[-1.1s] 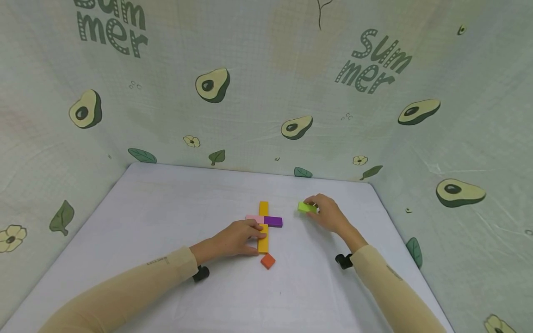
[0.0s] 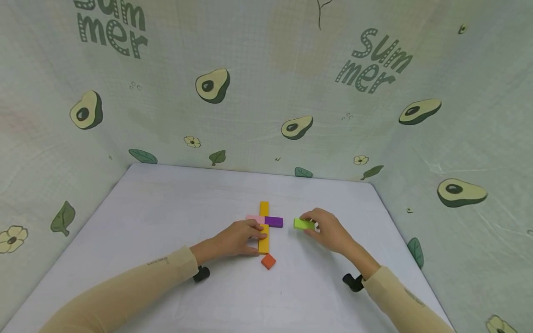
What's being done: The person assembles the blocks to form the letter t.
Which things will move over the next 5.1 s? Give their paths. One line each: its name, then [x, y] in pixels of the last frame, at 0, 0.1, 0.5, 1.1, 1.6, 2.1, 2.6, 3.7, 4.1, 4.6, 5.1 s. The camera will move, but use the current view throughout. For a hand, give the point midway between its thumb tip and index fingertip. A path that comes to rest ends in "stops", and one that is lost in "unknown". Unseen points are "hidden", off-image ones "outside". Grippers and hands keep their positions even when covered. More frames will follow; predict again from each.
lime green block: [304, 224] [304, 227] [302, 239] [297, 254] [294, 262] [292, 267] [290, 267] stops
right hand: [304, 228] [304, 231] [302, 244] [297, 260] [293, 267] [291, 272] [289, 272] stops

